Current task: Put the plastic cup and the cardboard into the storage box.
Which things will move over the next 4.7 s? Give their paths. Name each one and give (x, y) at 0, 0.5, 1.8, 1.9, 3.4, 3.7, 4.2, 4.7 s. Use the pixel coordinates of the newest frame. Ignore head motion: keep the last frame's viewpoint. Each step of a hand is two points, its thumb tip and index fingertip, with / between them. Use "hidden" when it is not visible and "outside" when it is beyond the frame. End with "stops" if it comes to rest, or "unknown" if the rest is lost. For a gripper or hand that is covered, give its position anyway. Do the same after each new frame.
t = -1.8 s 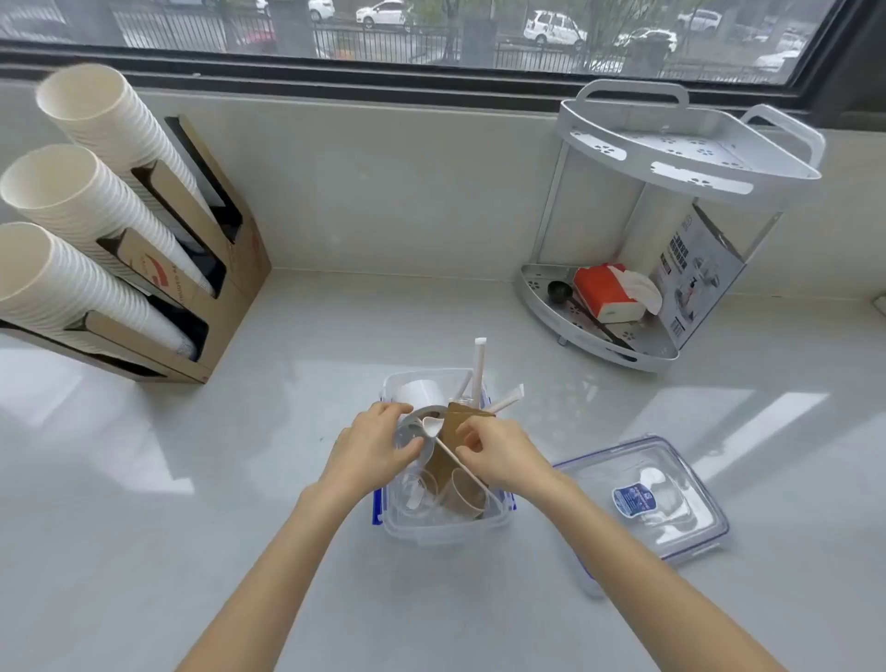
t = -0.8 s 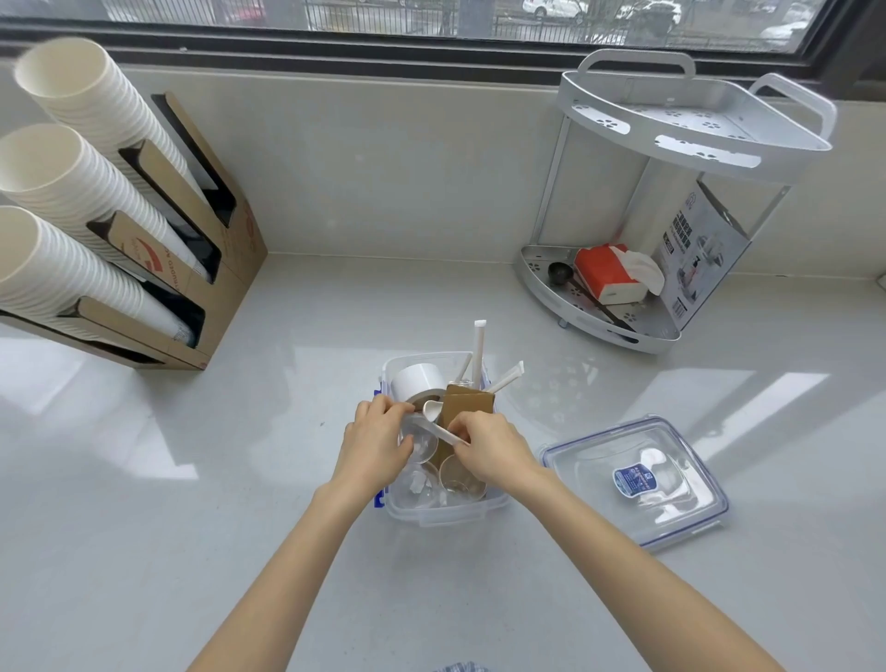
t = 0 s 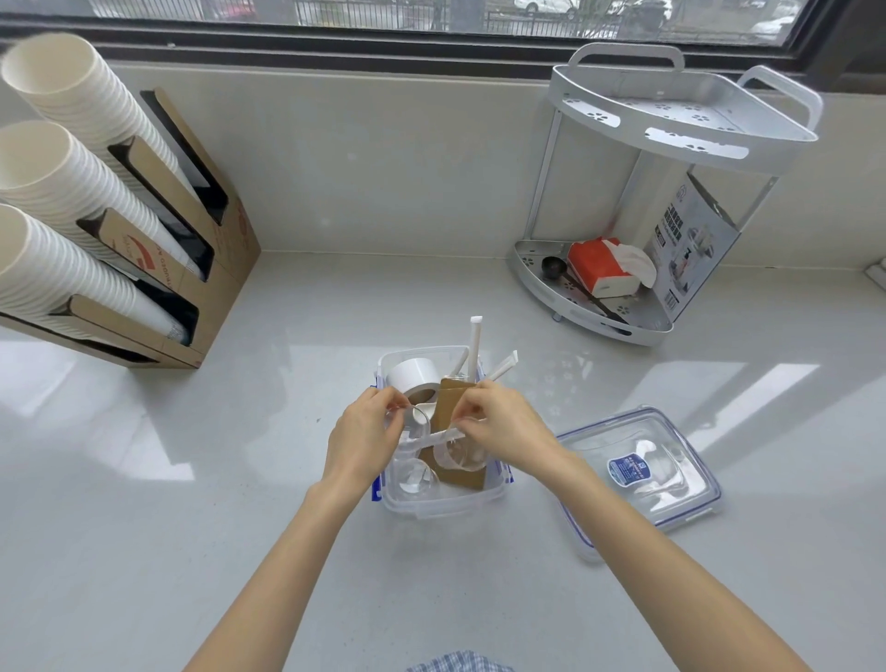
clear plastic cup: (411, 427) (409, 421) (410, 416) (406, 411) (404, 412) (409, 416) (409, 412) (399, 409)
clear plastic cup: (460, 448) (449, 398) (428, 404) (417, 398) hidden hidden hidden hidden
clear plastic cup: (410, 479) (410, 479) (410, 479) (410, 479) (447, 350) (407, 370) (411, 388) hidden
paper-wrapped straw: (432, 439) (453, 467) stops
left hand: (397, 403)/(404, 402) (398, 396)/(405, 396) (435, 423)/(426, 372) (427, 417)/(413, 371) (421, 418)/(404, 377) (430, 413)/(413, 375) (429, 417)/(411, 376) (412, 416)/(388, 372)
right hand: (462, 418)/(453, 421) (458, 369)/(450, 372) (440, 381)/(433, 374) (447, 373)/(437, 378) (462, 355)/(456, 329) (422, 387)/(424, 347) (429, 384)/(422, 351) (440, 393)/(426, 380)

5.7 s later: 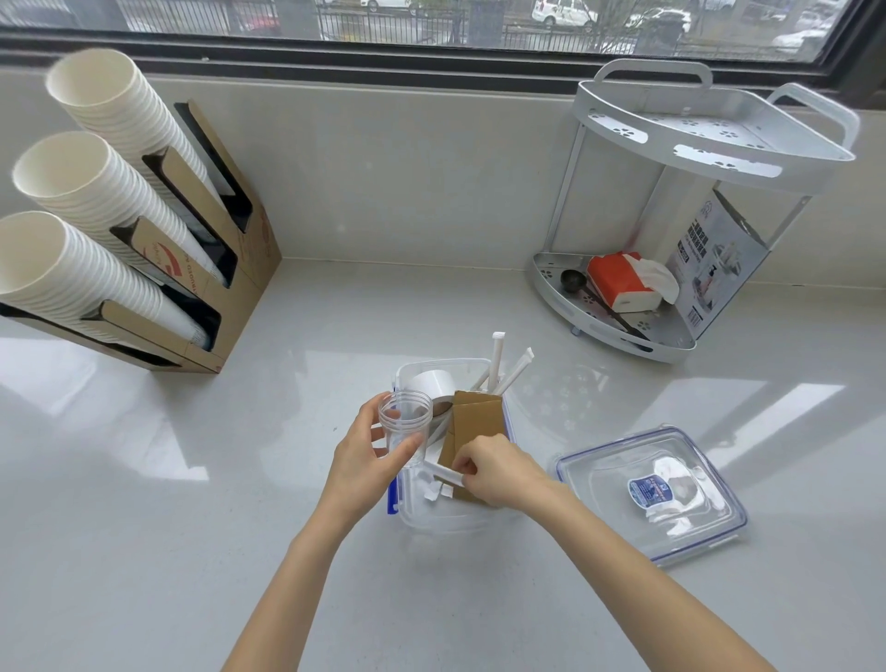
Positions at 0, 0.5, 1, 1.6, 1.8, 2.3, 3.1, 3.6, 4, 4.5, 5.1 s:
clear plastic cup: (406, 423) (421, 427) (436, 443) (426, 439) (425, 437) (449, 459) (447, 476) (445, 491) stops
brown cardboard sleeves: (473, 427) (473, 427) (473, 427) (474, 451) (487, 432) (507, 392) (502, 400) (482, 390) (462, 426) (419, 418) (423, 436)
paper-wrapped straw: (446, 474) (491, 439) (476, 498) stops
left hand: (421, 429)/(395, 385) (438, 433)/(410, 386) (453, 447)/(430, 401) (442, 442)/(414, 396) (443, 444)/(415, 397) (466, 457)/(448, 423) (455, 458)/(432, 428) (496, 428)/(444, 351) (486, 418)/(456, 362) (439, 394)/(412, 357) (448, 413)/(420, 378)
right hand: (474, 467)/(456, 466) (490, 423)/(487, 388) (501, 424)/(499, 387) (491, 415)/(481, 392) (499, 399)/(488, 384) (525, 365)/(516, 351) (522, 370)/(513, 358) (486, 367)/(482, 355) (466, 353)/(442, 352) (433, 420)/(424, 390) (433, 456)/(418, 413)

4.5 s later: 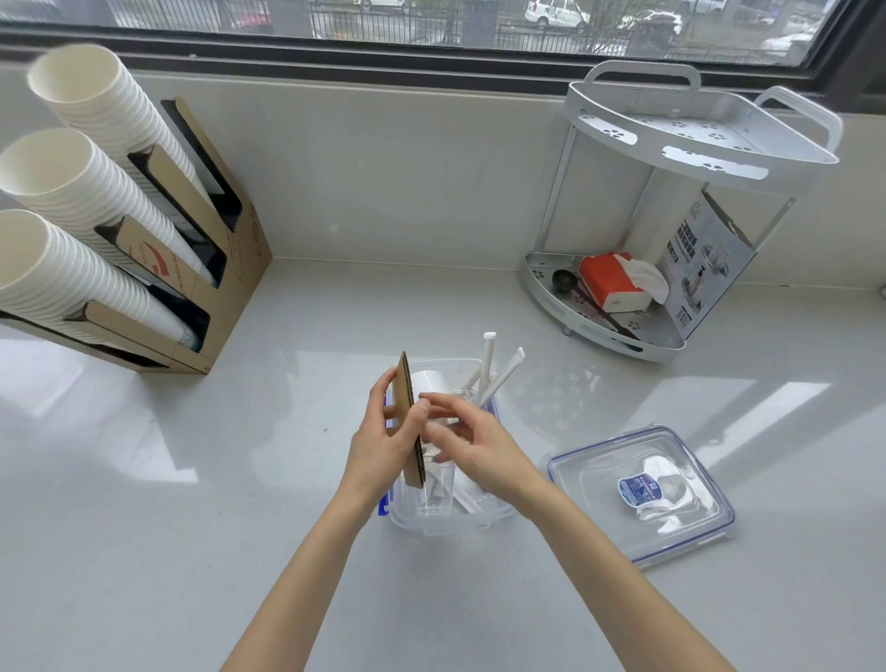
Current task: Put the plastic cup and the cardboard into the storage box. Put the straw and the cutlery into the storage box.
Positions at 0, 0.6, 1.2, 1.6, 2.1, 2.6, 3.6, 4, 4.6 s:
brown cardboard sleeves: (408, 420) (413, 437) (414, 446) (402, 449) (403, 471) (413, 467) stops
paper-wrapped straw: (486, 364) (486, 364) (486, 364) (486, 364) (486, 364) (486, 364) (460, 354) (435, 343) (442, 368)
paper-wrapped straw: (504, 374) (504, 374) (504, 374) (504, 374) (504, 374) (509, 354) (535, 293) (531, 312) hidden
black plastic cutlery: (473, 426) (473, 426) (473, 426) (473, 426) (473, 426) (473, 426) (477, 365) (480, 334) (493, 336)
left hand: (429, 395)/(403, 358) (439, 414)/(411, 379) (427, 426)/(405, 388) (416, 440)/(397, 399) (414, 444)/(403, 408) (458, 392)/(447, 363) (458, 359)/(456, 369) (440, 328)/(440, 336) (445, 337)/(446, 347)
right hand: (424, 421)/(415, 391) (423, 457)/(408, 414) (419, 457)/(411, 441) (412, 475)/(405, 439) (426, 452)/(418, 429) (484, 384)/(506, 365) (539, 302)/(521, 323) (506, 301)/(488, 326) (451, 362)/(465, 372)

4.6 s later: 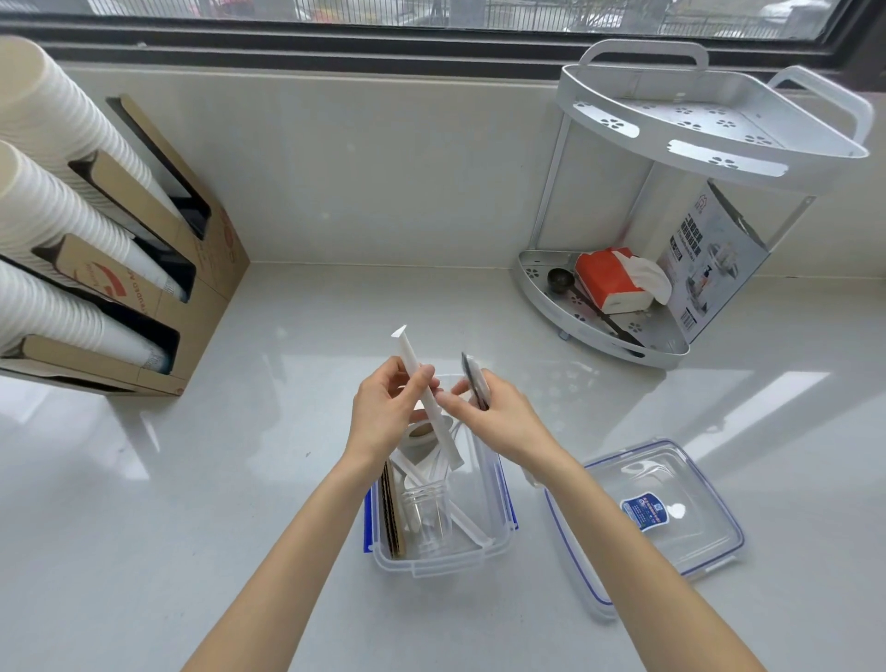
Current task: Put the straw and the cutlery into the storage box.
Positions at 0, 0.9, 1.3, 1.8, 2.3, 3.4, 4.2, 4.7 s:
paper-wrapped straw: (465, 524) (465, 524) (479, 499) (455, 520) (443, 521) hidden hidden hidden
paper-wrapped straw: (426, 398) (472, 370) (475, 369) (477, 369) (480, 370) (463, 366) (425, 372) hidden
bunch of paper-wrapped straws: hidden hidden hidden hidden hidden (422, 413) (416, 447) (416, 445)
black plastic cutlery: (476, 384) (499, 406) (500, 406) (503, 405) (504, 406) (495, 422) (464, 447) (463, 457)
left hand: (429, 361)/(430, 373) (451, 454)/(420, 458) (467, 461)/(443, 435) (437, 453)/(434, 434) (428, 448)/(434, 433) (428, 401)/(437, 391) (458, 382)/(449, 403) (447, 392)/(456, 398)
right hand: (436, 389)/(452, 398) (474, 405)/(491, 428) (475, 409)/(490, 431) (475, 407)/(492, 431) (475, 407)/(493, 431) (472, 399)/(464, 422) (459, 381)/(416, 428) (462, 394)/(433, 443)

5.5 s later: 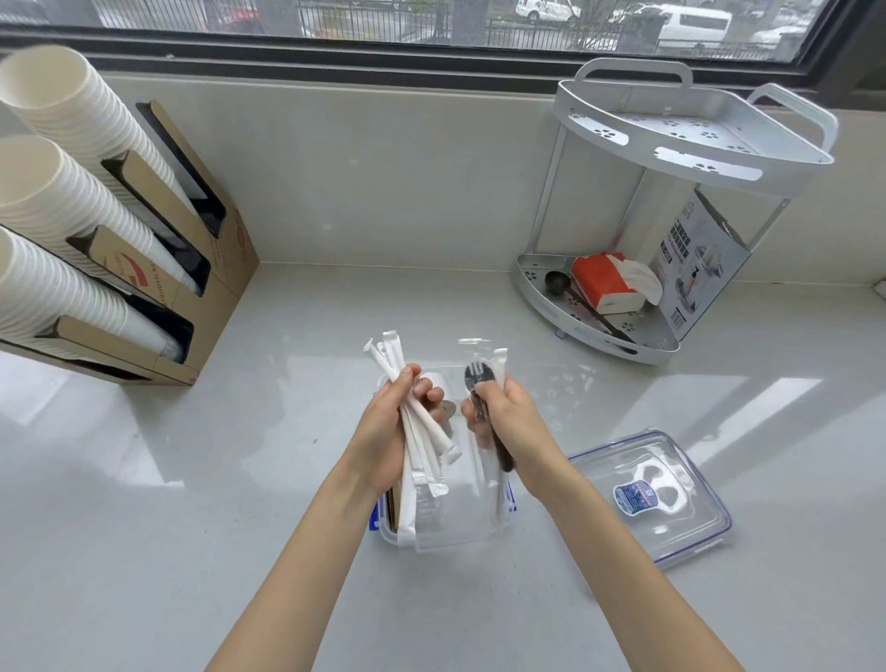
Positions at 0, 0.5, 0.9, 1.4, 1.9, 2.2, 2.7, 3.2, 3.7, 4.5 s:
bunch of paper-wrapped straws: (413, 418) (416, 414) (419, 414) (394, 406) (425, 399) (407, 408) (397, 402) (379, 384) (389, 401) (351, 382)
black plastic cutlery: (489, 413) (474, 423) (474, 410) (493, 401) (471, 396) (466, 402) (467, 408) (453, 392) (460, 382) (506, 389)
white plastic spoon: hidden hidden (430, 381) (471, 352) hidden hidden hidden hidden (460, 420) (481, 372)
left hand: (415, 363)/(420, 374) (416, 362)/(422, 365) (425, 363)/(441, 342) (410, 358)/(413, 341) (473, 369)/(477, 363) (445, 358)/(477, 370) (449, 374)/(447, 382) (418, 337)/(428, 357) (433, 358)/(437, 355) (340, 331)/(348, 335)
right hand: (471, 387)/(474, 396) (428, 406)/(448, 423) (441, 393)/(452, 412) (459, 384)/(463, 388) (442, 396)/(439, 382) (444, 415)/(437, 413) (442, 428)/(448, 425) (440, 416)/(441, 410) (451, 399)/(425, 380) (479, 384)/(475, 399)

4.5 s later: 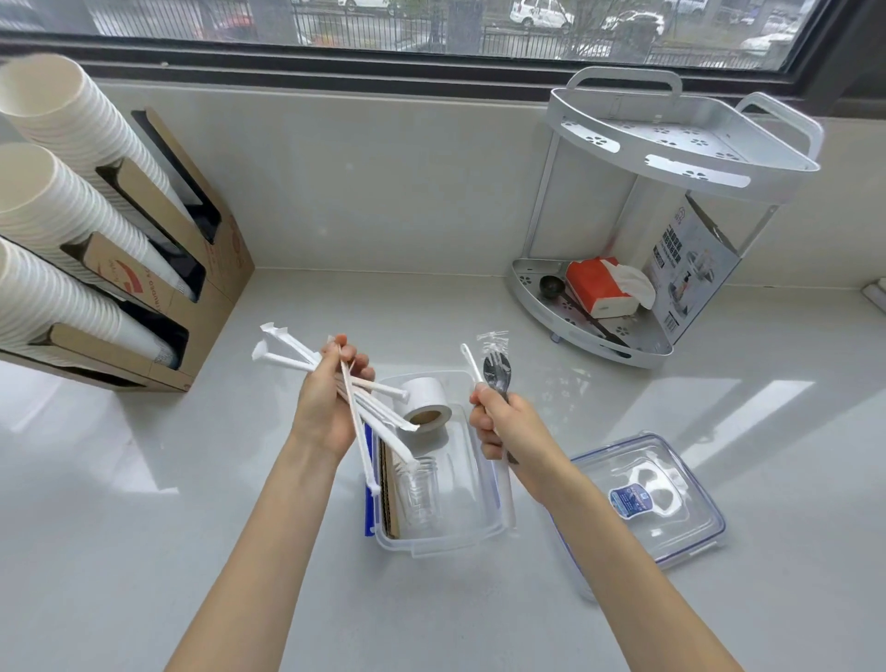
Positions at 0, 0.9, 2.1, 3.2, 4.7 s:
bunch of paper-wrapped straws: (346, 388) (460, 459) (466, 469) stops
black plastic cutlery: (501, 394) (548, 388) (507, 397) (521, 397) (500, 401)
white plastic spoon: (476, 377) (532, 364) (497, 380) (507, 374) (486, 378)
left hand: (335, 337)/(343, 341) (480, 409)/(481, 419) (479, 444)/(493, 454) (484, 434)/(469, 434) (402, 394)/(399, 384)
right hand: (474, 390)/(470, 404) (521, 372)/(513, 384) (468, 417)/(490, 419) (497, 395)/(493, 409) (480, 401)/(475, 411)

